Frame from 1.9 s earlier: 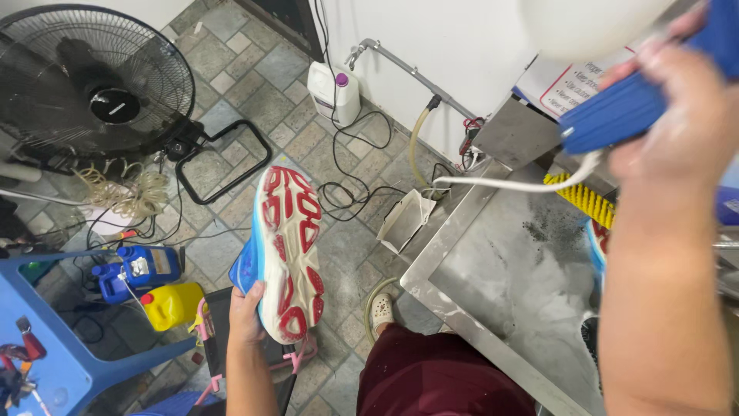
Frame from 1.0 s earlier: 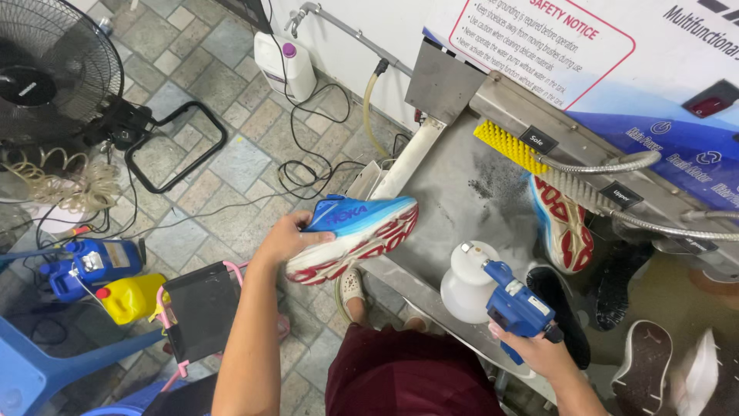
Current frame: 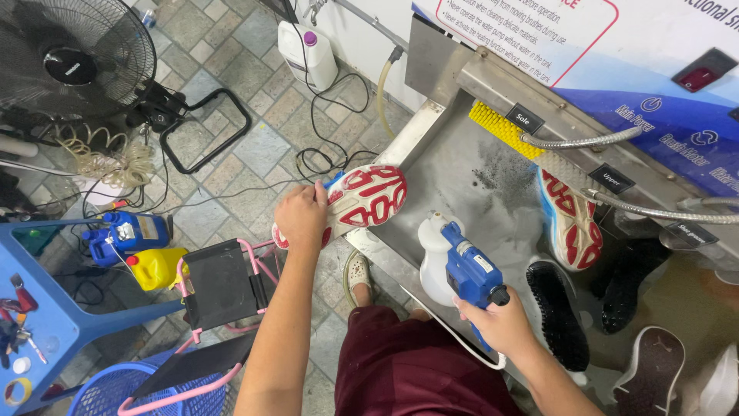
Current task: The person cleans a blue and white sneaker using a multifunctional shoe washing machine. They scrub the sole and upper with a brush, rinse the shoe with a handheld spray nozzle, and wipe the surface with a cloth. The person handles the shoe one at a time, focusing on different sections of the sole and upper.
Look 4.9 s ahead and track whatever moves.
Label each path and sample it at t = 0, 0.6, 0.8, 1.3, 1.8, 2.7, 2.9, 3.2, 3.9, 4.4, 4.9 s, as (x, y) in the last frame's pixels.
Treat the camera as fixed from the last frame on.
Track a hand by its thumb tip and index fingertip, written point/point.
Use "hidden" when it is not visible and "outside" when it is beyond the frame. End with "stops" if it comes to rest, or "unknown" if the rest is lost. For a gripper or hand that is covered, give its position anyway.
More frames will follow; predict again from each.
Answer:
blue spray gun with white bottle: (464, 268) (462, 265) (462, 268) (469, 272) (468, 272) (446, 276) (436, 279) (425, 281) (453, 283) (439, 285) (435, 278)
left hand: (319, 182)/(315, 195) (318, 181)/(315, 193) (319, 181)/(315, 193) (317, 180)/(314, 192) (317, 180)/(313, 193) (318, 180)/(314, 192) (318, 180)/(315, 192) (318, 180)/(315, 192) (337, 216)/(323, 177) (329, 193)/(329, 176) (327, 191)/(328, 176)
right hand: (458, 301)/(460, 302) (458, 300)/(460, 298) (459, 303)/(462, 302) (466, 309)/(471, 304) (467, 309)/(470, 306) (448, 311)/(451, 302) (440, 312)/(444, 307) (433, 317)/(433, 299) (453, 319)/(457, 308) (443, 323)/(446, 318) (435, 314)/(438, 311)

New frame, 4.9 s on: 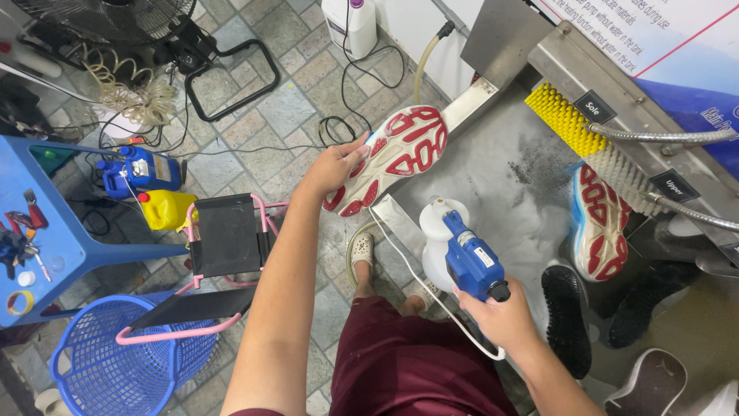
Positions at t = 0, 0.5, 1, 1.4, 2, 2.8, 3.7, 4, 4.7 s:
blue spray gun with white bottle: (464, 257) (454, 255) (446, 255) (457, 249) (471, 262) (490, 262) (478, 258) (495, 248) (502, 240)
left hand: (365, 151)/(367, 136) (365, 150)/(367, 136) (365, 148)/(368, 134) (367, 148)/(367, 135) (378, 198)/(364, 137) (383, 212)/(368, 156) stops
right hand: (459, 292)/(461, 291) (451, 290)/(453, 278) (446, 289)/(449, 273) (455, 285)/(458, 271) (465, 297)/(463, 288) (484, 302)/(485, 295) (476, 297)/(480, 281) (488, 286)/(489, 286) (492, 276)/(495, 272)

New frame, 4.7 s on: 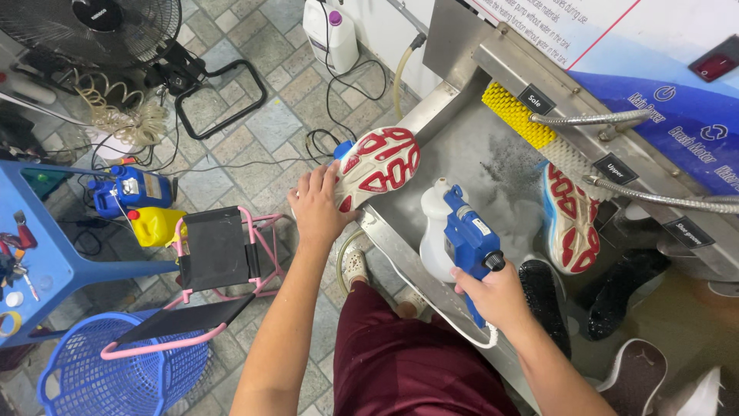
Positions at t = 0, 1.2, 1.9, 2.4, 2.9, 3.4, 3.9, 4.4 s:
blue spray gun with white bottle: (463, 237) (445, 261) (436, 264) (429, 266) (435, 274) (410, 274) (406, 271) (401, 276)
left hand: (357, 216)/(335, 163) (357, 216)/(334, 160) (356, 217)/(334, 162) (357, 220)/(334, 163) (338, 206)/(332, 176) (328, 188)/(332, 172) stops
right hand: (454, 271)/(458, 268) (447, 299)/(450, 287) (439, 300)/(441, 288) (432, 303)/(432, 287) (433, 310)/(439, 289) (409, 307)/(417, 279) (409, 304)/(419, 274) (409, 310)/(413, 287)

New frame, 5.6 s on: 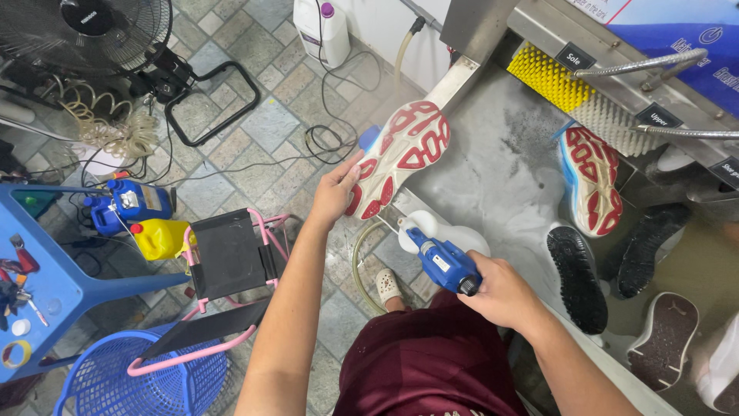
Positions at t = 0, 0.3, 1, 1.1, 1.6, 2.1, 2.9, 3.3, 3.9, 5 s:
blue spray gun with white bottle: (445, 257) (448, 256) (458, 254) (463, 250) (469, 243) (470, 245) (442, 257) (440, 255) (442, 252) (434, 257)
left hand: (358, 169)/(362, 156) (357, 171)/(361, 157) (357, 170)/(362, 156) (357, 170)/(362, 156) (357, 172)/(362, 156) (358, 191)/(354, 159) (364, 212)/(351, 167) (364, 214)/(351, 168) (364, 214)/(351, 167) (318, 181)/(348, 167)
right hand: (460, 293)/(464, 276) (461, 291)/(462, 272) (463, 289)/(468, 257) (464, 286)/(467, 262) (465, 276)/(470, 270) (469, 280)/(473, 269) (449, 294)/(449, 261) (447, 292)/(447, 263) (445, 289)/(447, 274) (441, 294)/(440, 266)

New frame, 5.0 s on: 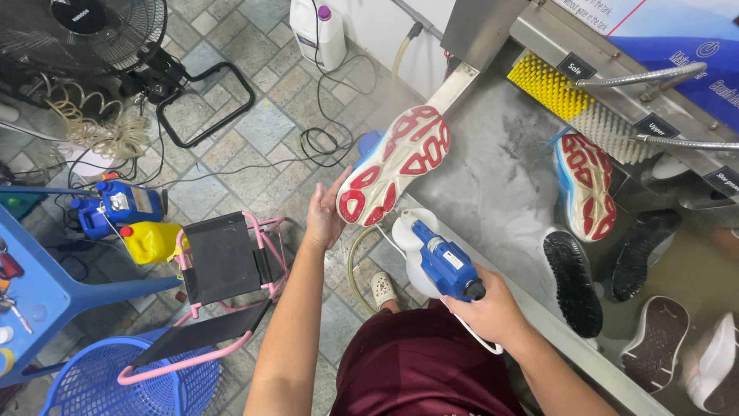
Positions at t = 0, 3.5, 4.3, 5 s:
blue and white sneaker with red tread: (394, 163) (366, 75) (361, 102) (370, 108)
blue spray gun with white bottle: (439, 260) outside hidden hidden
small white sponge: hidden hidden (495, 211) (404, 130)
left hand: (321, 182)/(351, 169) (386, 125)/(381, 111) (374, 145)/(368, 130) (369, 135)/(373, 135)
right hand: (445, 298)/(445, 270) (704, 224)/outside (489, 212)/(495, 202) (400, 132)/(401, 116)

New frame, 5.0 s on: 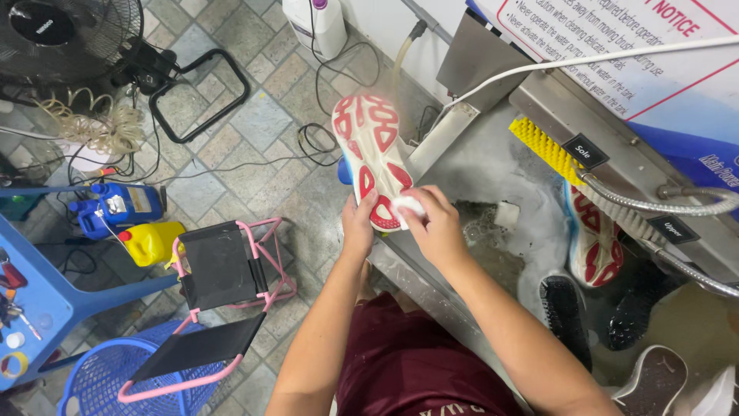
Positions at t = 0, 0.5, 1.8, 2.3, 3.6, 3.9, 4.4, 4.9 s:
blue and white sneaker with red tread: (372, 162) (376, 169) (384, 167) (384, 167) (385, 169) (388, 166) (372, 194) (369, 195)
small white sponge: (408, 208) (400, 177) (396, 151) (399, 188) (401, 127) (399, 164) (398, 153) (373, 174)
left hand: (371, 194)/(375, 188) (376, 196)/(378, 190) (385, 198)/(385, 192) (382, 192)/(384, 190) (378, 198)/(383, 197) (379, 196)/(383, 197) (358, 232)/(363, 214) (352, 238)/(359, 221)
right hand: (403, 210)/(405, 194) (394, 179)/(399, 167) (394, 152)/(397, 142) (401, 188)/(399, 174) (400, 128)/(403, 120) (392, 165)/(398, 159) (395, 151)/(400, 141) (367, 172)/(373, 165)

